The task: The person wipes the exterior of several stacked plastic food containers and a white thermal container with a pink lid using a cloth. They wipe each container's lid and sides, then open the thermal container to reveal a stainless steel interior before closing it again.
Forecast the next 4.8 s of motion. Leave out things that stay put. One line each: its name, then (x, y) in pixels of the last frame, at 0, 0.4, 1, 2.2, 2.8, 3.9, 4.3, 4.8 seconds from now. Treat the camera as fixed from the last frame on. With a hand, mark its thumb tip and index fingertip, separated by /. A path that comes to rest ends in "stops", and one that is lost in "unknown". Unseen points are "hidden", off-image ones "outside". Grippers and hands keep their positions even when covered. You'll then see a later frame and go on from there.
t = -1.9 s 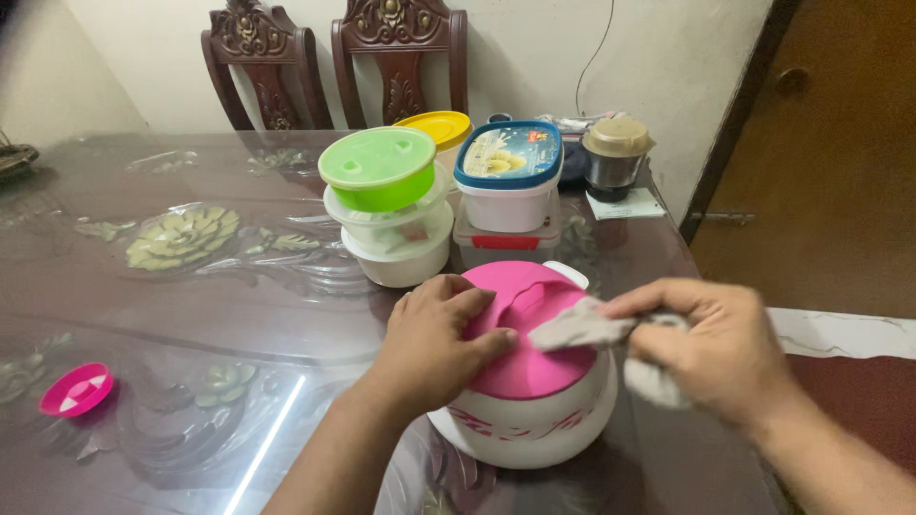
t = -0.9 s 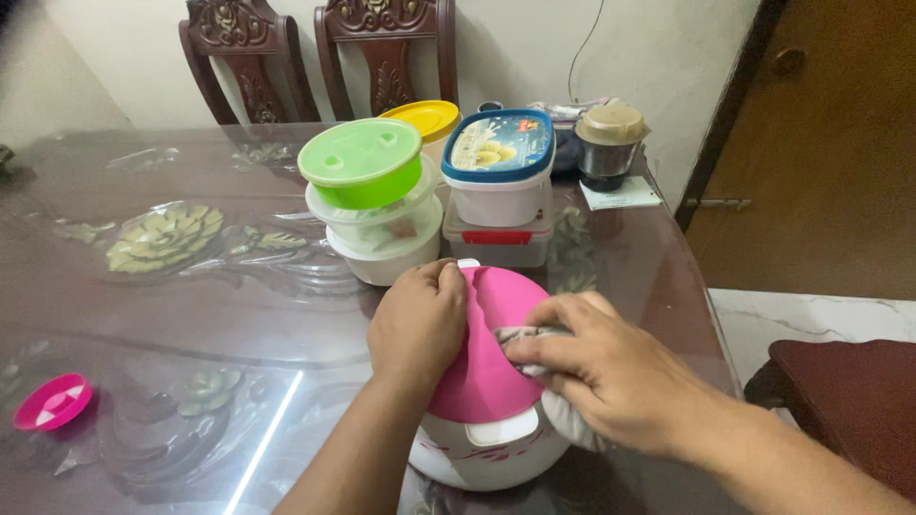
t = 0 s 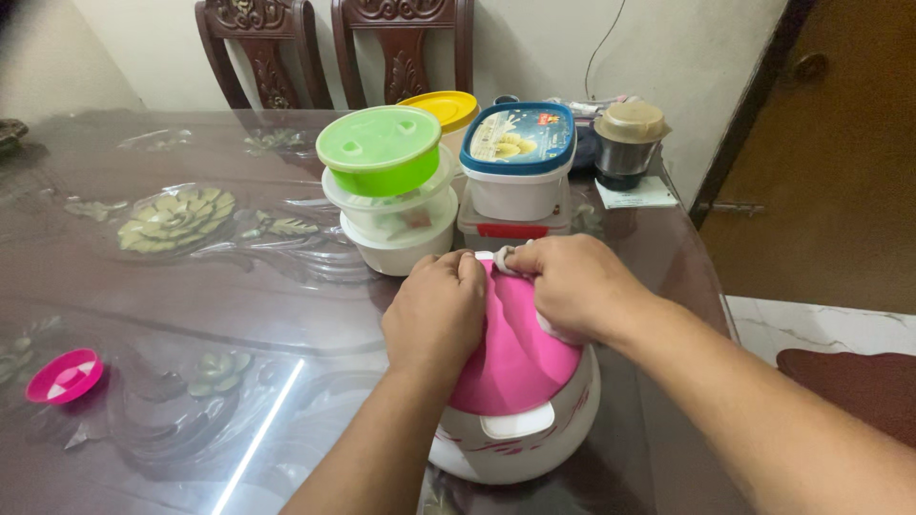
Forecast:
white thermal container with pink lid: (508, 369) (511, 372) (510, 372) (512, 372) (512, 371) (535, 407) (525, 393) (527, 395)
light gray wiping cloth: (507, 262) (514, 314) (515, 276) (519, 303) (513, 267) (572, 300) (593, 312) (608, 319)
left hand: (463, 256)/(469, 259) (467, 263)/(480, 268) (470, 261)/(479, 264) (471, 261)/(479, 264) (509, 272)/(481, 259) (539, 311)/(467, 210) (543, 325)/(478, 222) (543, 318)/(468, 220)
right hand: (534, 277)/(507, 263) (548, 336)/(511, 316) (546, 282)/(515, 274) (548, 312)/(516, 305) (533, 285)/(517, 272) (528, 269)/(525, 257) (527, 269)/(525, 263) (547, 272)/(550, 269)

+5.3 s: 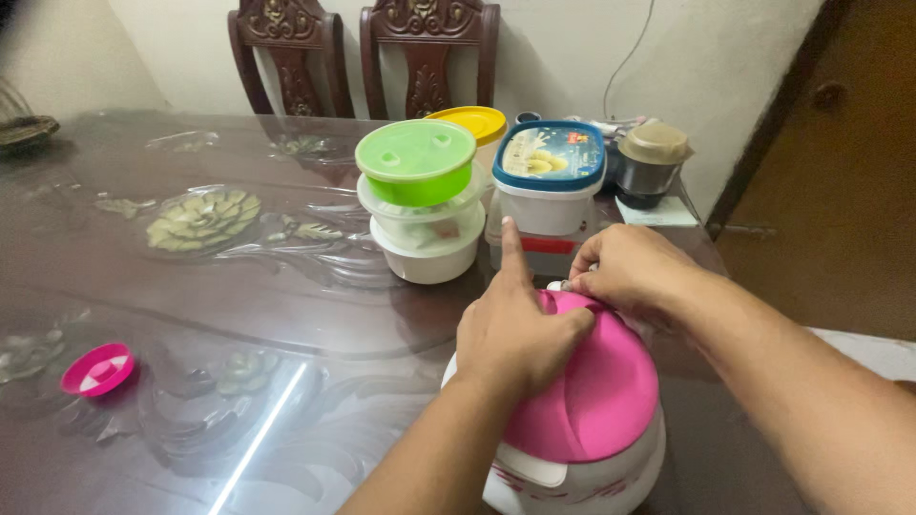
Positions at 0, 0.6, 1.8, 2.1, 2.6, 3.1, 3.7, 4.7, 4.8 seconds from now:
white thermal container with pink lid: (564, 405) (572, 402) (567, 395) (497, 355) (508, 350) (532, 355) stops
light gray wiping cloth: (637, 322) (631, 312) (672, 321) (704, 326) (704, 317) (664, 348) (634, 317) (640, 310) (628, 302)
left hand: (584, 320)/(491, 220) (589, 320)/(511, 220) (581, 311)/(535, 240) (493, 253)/(461, 236) (556, 313)/(513, 275) (592, 275)/(543, 275) (589, 284)/(550, 283) (593, 287)/(553, 279) (595, 284)/(557, 274)
right hand: (579, 288)/(585, 285) (563, 278)/(557, 272) (606, 295)/(606, 289) (634, 280)/(636, 281) (647, 256)/(644, 260) (613, 288)/(618, 280) (588, 267)/(589, 259) (595, 266)/(598, 261) (581, 258)/(584, 253)

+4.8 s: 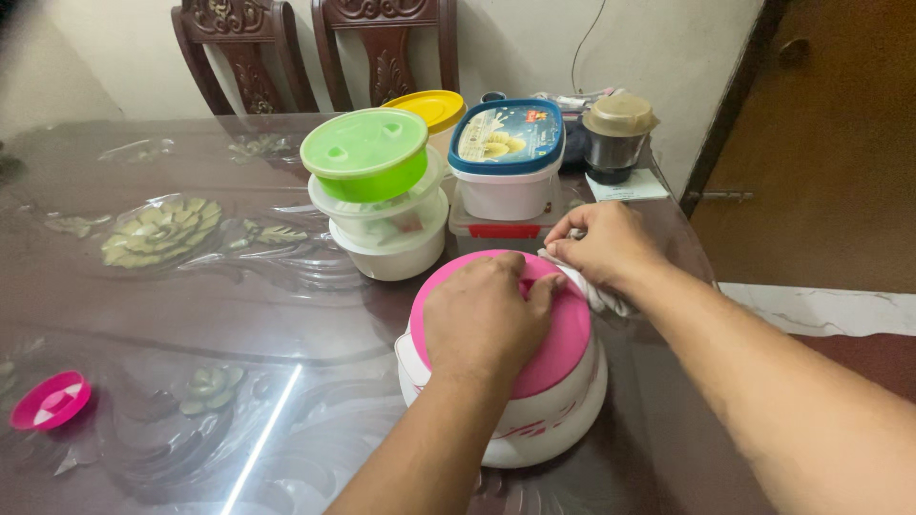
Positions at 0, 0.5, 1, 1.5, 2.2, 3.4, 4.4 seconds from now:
light gray wiping cloth: (601, 293) (672, 323) (634, 338) (641, 333) (647, 335) (646, 323) (665, 326)
right hand: (551, 251)/(554, 246) (630, 274)/(630, 272) (587, 273)/(593, 279) (597, 279)/(595, 281) (598, 280)/(599, 284) (585, 273)/(587, 274) (612, 268)/(612, 274)

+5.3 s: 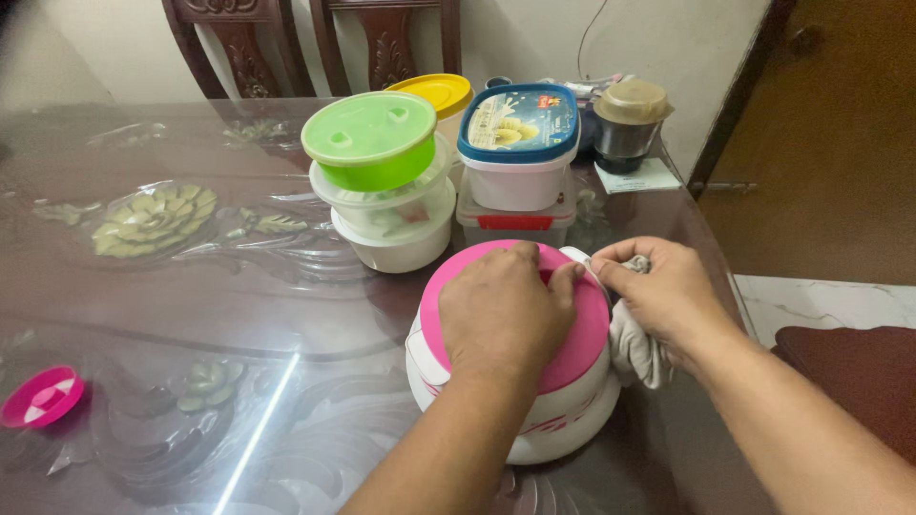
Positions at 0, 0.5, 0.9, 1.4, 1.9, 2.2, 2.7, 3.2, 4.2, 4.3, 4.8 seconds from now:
light gray wiping cloth: (638, 340) (616, 297) (637, 353) (678, 343) (549, 236) (514, 251) (590, 269) (652, 318) (640, 334) (641, 328) (548, 272)
left hand: (574, 272)/(531, 270) (575, 275)/(531, 275) (577, 277)/(532, 271) (540, 284)/(510, 234) (548, 364)/(454, 270) (541, 402)/(411, 269) (545, 400)/(430, 257) (524, 268)/(508, 261) (506, 275)/(505, 249) (511, 281)/(484, 240) (507, 403)/(431, 264)
right hand: (602, 261)/(601, 262) (553, 239)/(559, 234) (597, 257)/(610, 254) (693, 294)/(672, 292) (536, 223)/(548, 209) (498, 252)/(500, 248) (573, 221)/(571, 223) (607, 262)/(589, 246) (604, 278)/(594, 269) (608, 269)/(606, 250) (515, 305)/(555, 272)

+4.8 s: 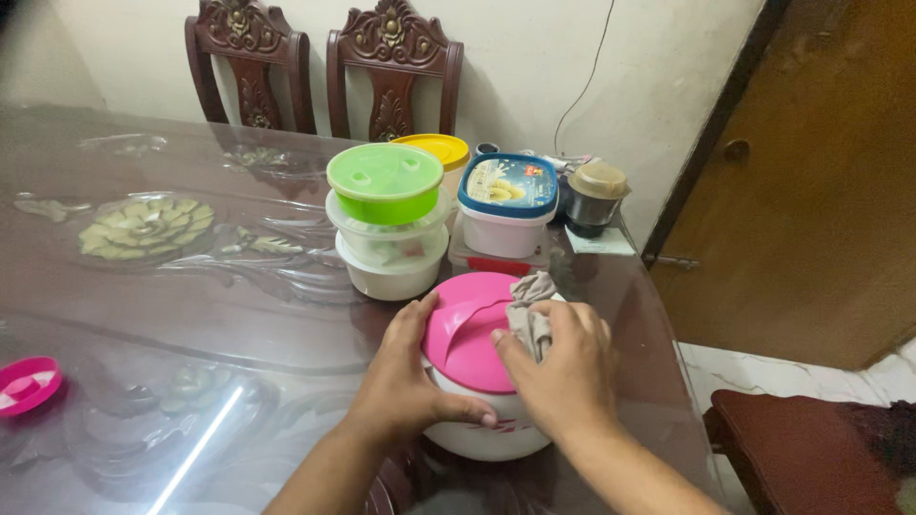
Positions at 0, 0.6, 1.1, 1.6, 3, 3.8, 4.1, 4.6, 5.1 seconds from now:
light gray wiping cloth: (531, 312) (506, 317) (542, 356) (536, 279) (620, 321) (594, 401) (601, 368) (601, 365) (577, 373)
left hand: (488, 422)/(429, 296) (488, 420)/(437, 300) (491, 411)/(419, 294) (484, 364)/(412, 299) (474, 376)/(413, 298) (411, 329)/(425, 311) (415, 329)/(427, 312) (420, 331)/(426, 311) (483, 421)/(421, 312)
right hand: (501, 337)/(536, 312) (512, 352)/(499, 332) (580, 387)/(550, 372) (536, 265)/(516, 255) (552, 265)/(574, 255) (514, 330)/(505, 338) (574, 283)/(519, 257) (548, 325)/(487, 309) (490, 328)/(504, 291)

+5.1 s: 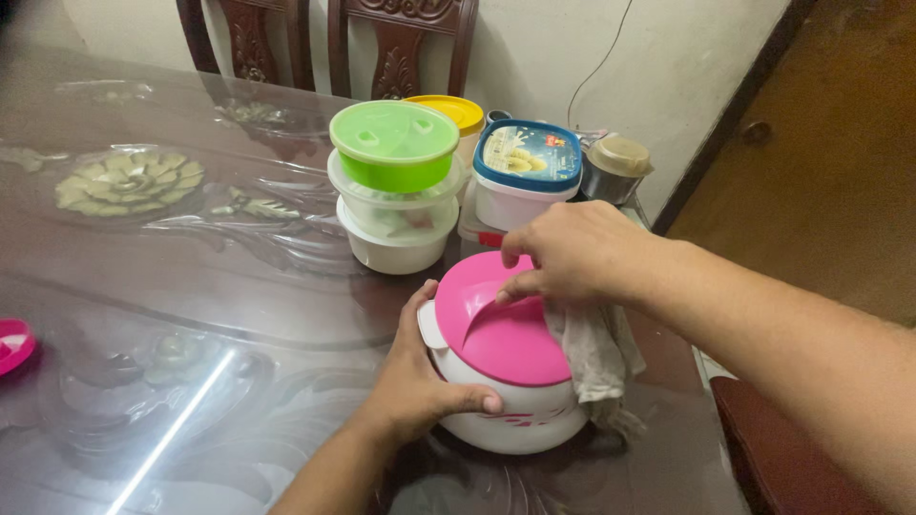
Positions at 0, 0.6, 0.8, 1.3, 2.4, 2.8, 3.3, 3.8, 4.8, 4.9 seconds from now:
white thermal container with pink lid: (510, 353) (508, 360) (517, 358) (529, 357) (552, 361) (582, 338) (575, 316) (582, 306) stops
light gray wiping cloth: (597, 358) (587, 372) (630, 343) (693, 286) (606, 308) (747, 284) (653, 298) (671, 281) (694, 260) (689, 268)
left hand: (496, 405)/(429, 287) (500, 406)/(433, 292) (513, 404)/(440, 296) (498, 417)/(485, 283) (540, 427)/(566, 315) (605, 340)/(569, 269) (575, 269)/(540, 252) (552, 253)/(531, 244) (531, 259)/(518, 249) (537, 256)/(522, 243)
right hand: (505, 308)/(520, 268) (500, 311)/(528, 278) (584, 233)/(611, 230) (760, 232)/(713, 239) (609, 328)/(607, 309) (790, 224)/(738, 229) (651, 235)/(643, 236) (655, 223)/(633, 251) (669, 220)/(641, 230) (654, 216)/(630, 229)

